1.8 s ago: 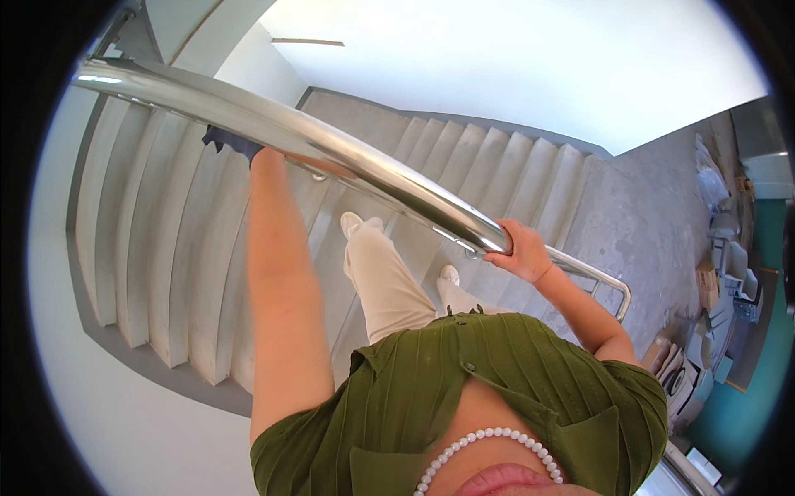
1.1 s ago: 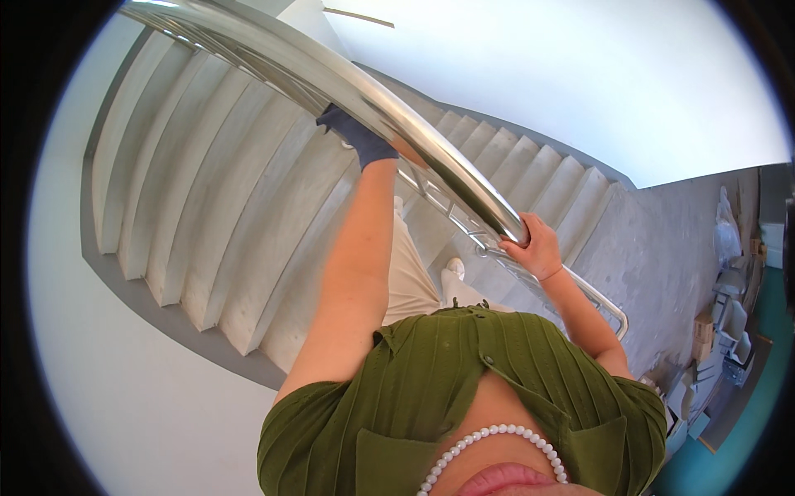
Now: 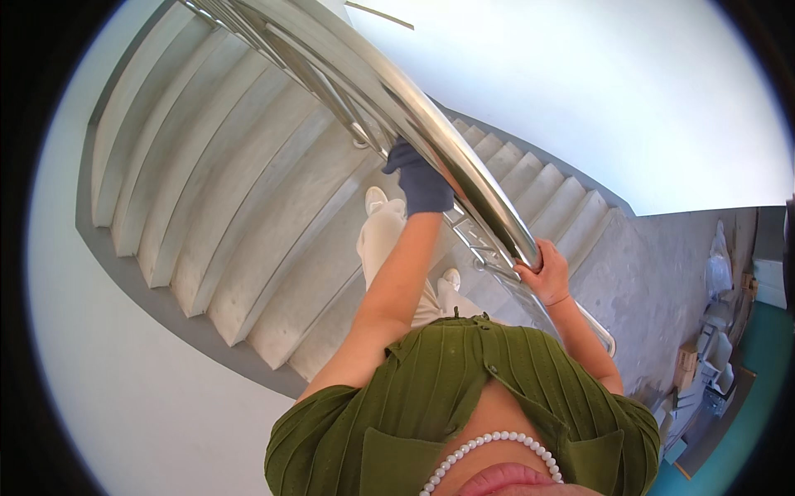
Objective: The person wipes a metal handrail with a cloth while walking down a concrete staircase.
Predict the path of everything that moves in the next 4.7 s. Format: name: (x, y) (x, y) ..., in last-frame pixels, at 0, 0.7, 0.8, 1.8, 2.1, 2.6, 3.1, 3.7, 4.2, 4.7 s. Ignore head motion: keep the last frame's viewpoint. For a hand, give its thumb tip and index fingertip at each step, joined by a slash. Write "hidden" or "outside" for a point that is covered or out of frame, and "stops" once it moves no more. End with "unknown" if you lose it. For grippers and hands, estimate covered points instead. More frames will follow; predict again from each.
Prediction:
dark blue cloth: (421, 181) (381, 155) (380, 157) (418, 195) (407, 191) (416, 201) (444, 219) (422, 189) (465, 228) (393, 164)
left hand: (421, 150)/(405, 142) (398, 124)/(387, 112) (394, 125)/(386, 116) (440, 184)/(434, 174) (432, 189)/(427, 179) (443, 186)/(438, 165) (462, 211)/(458, 199) (445, 176)/(429, 163) (483, 205)/(471, 197) (412, 160)/(406, 157)

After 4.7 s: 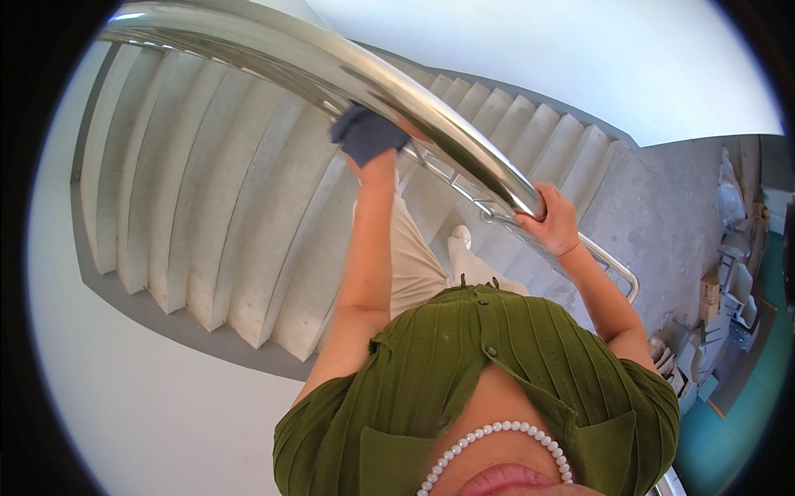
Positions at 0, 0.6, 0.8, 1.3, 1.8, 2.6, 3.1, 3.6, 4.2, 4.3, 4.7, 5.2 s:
dark blue cloth: (369, 134) (349, 70) (342, 47) (507, 195) (513, 140) (428, 139) (423, 166) (428, 171) (417, 150) (434, 171) (447, 186) (452, 194)
left hand: (387, 126)/(381, 123) (264, 39)/(229, 42) (347, 70)/(319, 50) (514, 181)/(514, 120) (400, 84)/(384, 46) (414, 124)/(420, 105) (419, 124)/(431, 117) (426, 121)/(436, 125) (422, 124)/(427, 127) (417, 129)/(425, 129) (409, 136)/(421, 120) (392, 151)/(408, 126)
right hand: (515, 217)/(531, 188) (511, 222)/(526, 189) (512, 222)/(527, 189) (515, 165)/(506, 124) (531, 119)/(505, 104) (438, 157)/(421, 119) (426, 165)/(413, 151) (430, 167)/(432, 170) (440, 158)/(428, 147) (455, 176)/(444, 164) (451, 189)/(451, 191) (462, 193)/(455, 196)

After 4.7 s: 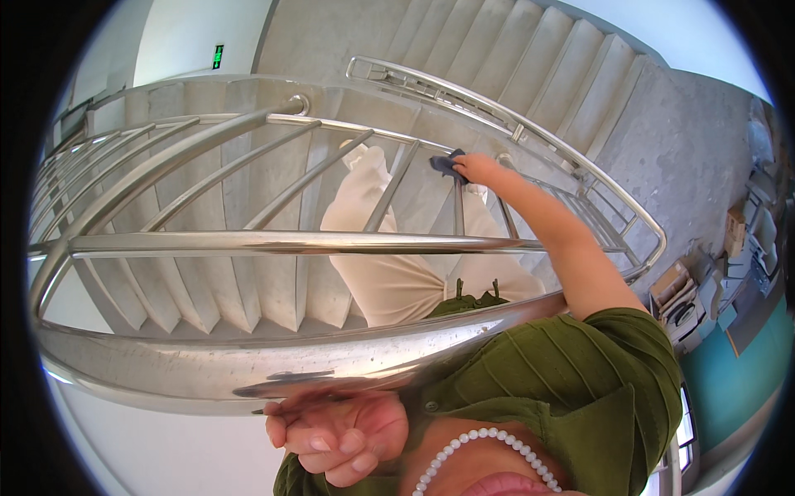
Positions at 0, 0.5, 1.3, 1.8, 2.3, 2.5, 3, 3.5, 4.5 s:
dark blue cloth: (448, 165) (452, 216) (491, 182) (387, 112) (238, 226) (137, 242) (196, 200) (395, 220) (510, 224)
left hand: (364, 450)/(369, 453) (354, 450)/(358, 456) (354, 451)/(356, 460) (356, 457)/(389, 459) (350, 451)/(386, 454) (353, 449)/(384, 454) (349, 444)/(378, 449) (364, 454)/(375, 455) (353, 463)/(373, 452)
right hand: (454, 170)/(454, 168) (464, 218)/(457, 212) (490, 189)/(493, 189) (374, 129)/(379, 127) (200, 211)/(196, 212) (130, 216)/(127, 205) (180, 267)/(156, 217) (432, 262)/(398, 239) (520, 257)/(507, 231)

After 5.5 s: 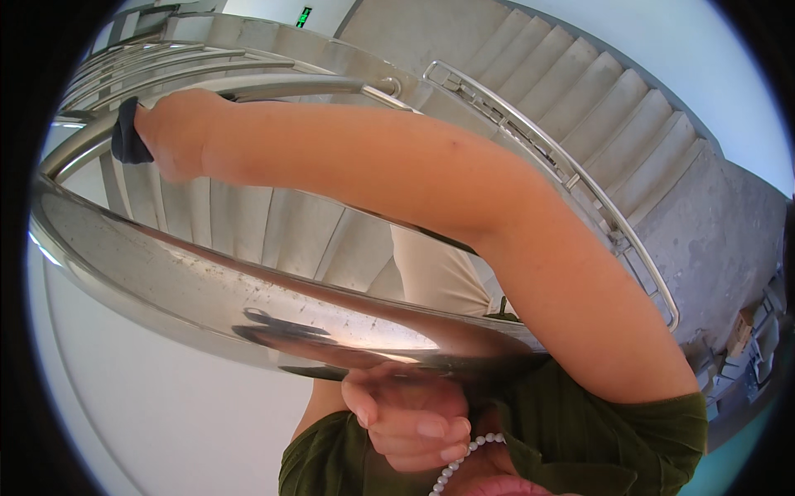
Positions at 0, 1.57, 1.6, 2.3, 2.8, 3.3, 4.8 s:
dark blue cloth: (127, 134) (604, 313) (600, 311) (303, 210) (187, 192) (115, 184) (444, 255)
left hand: (428, 448)/(456, 443) (413, 377)/(419, 379) (414, 375)/(420, 379) (468, 381)/(466, 380) (502, 361)/(495, 365) (286, 355)/(262, 351) (88, 116)/(72, 163)
right hand: (166, 163)/(156, 130) (614, 323)/(596, 318) (603, 332)/(590, 324) (317, 257)/(359, 252) unknown

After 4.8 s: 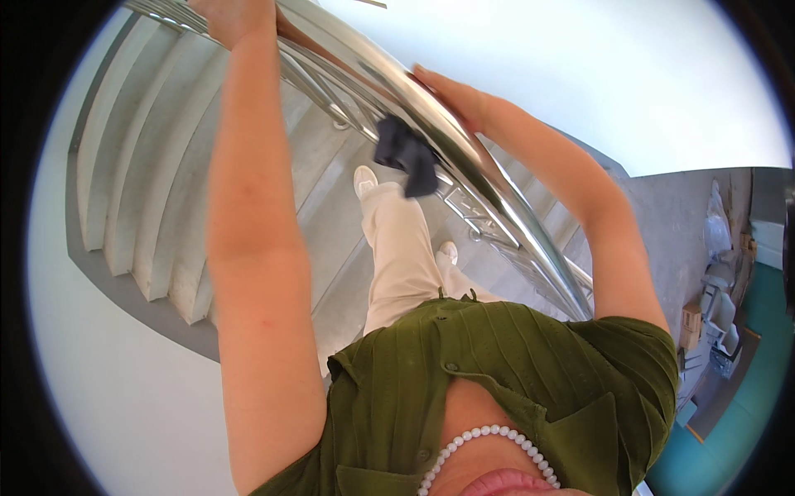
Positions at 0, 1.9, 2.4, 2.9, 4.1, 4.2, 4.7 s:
dark blue cloth: (406, 154) (538, 258) (539, 261) (538, 255) (529, 247) stops
right hand: (412, 67)/(395, 96) (539, 269)/(551, 235) (542, 267)/(556, 243) (540, 260)/(557, 239) (526, 258)/(551, 236) stops

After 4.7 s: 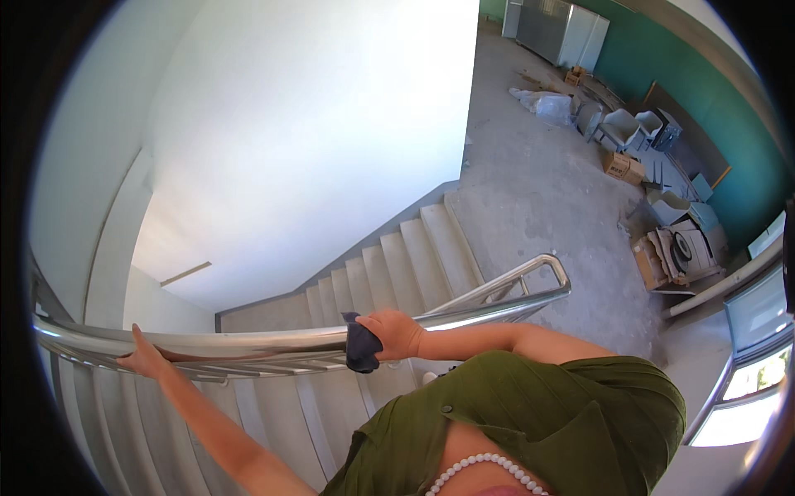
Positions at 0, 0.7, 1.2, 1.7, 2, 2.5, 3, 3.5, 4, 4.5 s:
dark blue cloth: (361, 345) (365, 341) (442, 322) (316, 348) (233, 345) (376, 335) (405, 332) (239, 332) (267, 335) (333, 335)
right hand: (375, 353)/(357, 319) (377, 348)/(356, 315) (445, 325)/(440, 306) (307, 363)/(306, 324) (247, 368)/(227, 325) (378, 346)/(359, 311) (393, 319)/(392, 306) (198, 308)/(218, 325) (228, 319)/(242, 327) (303, 331)/(307, 327)

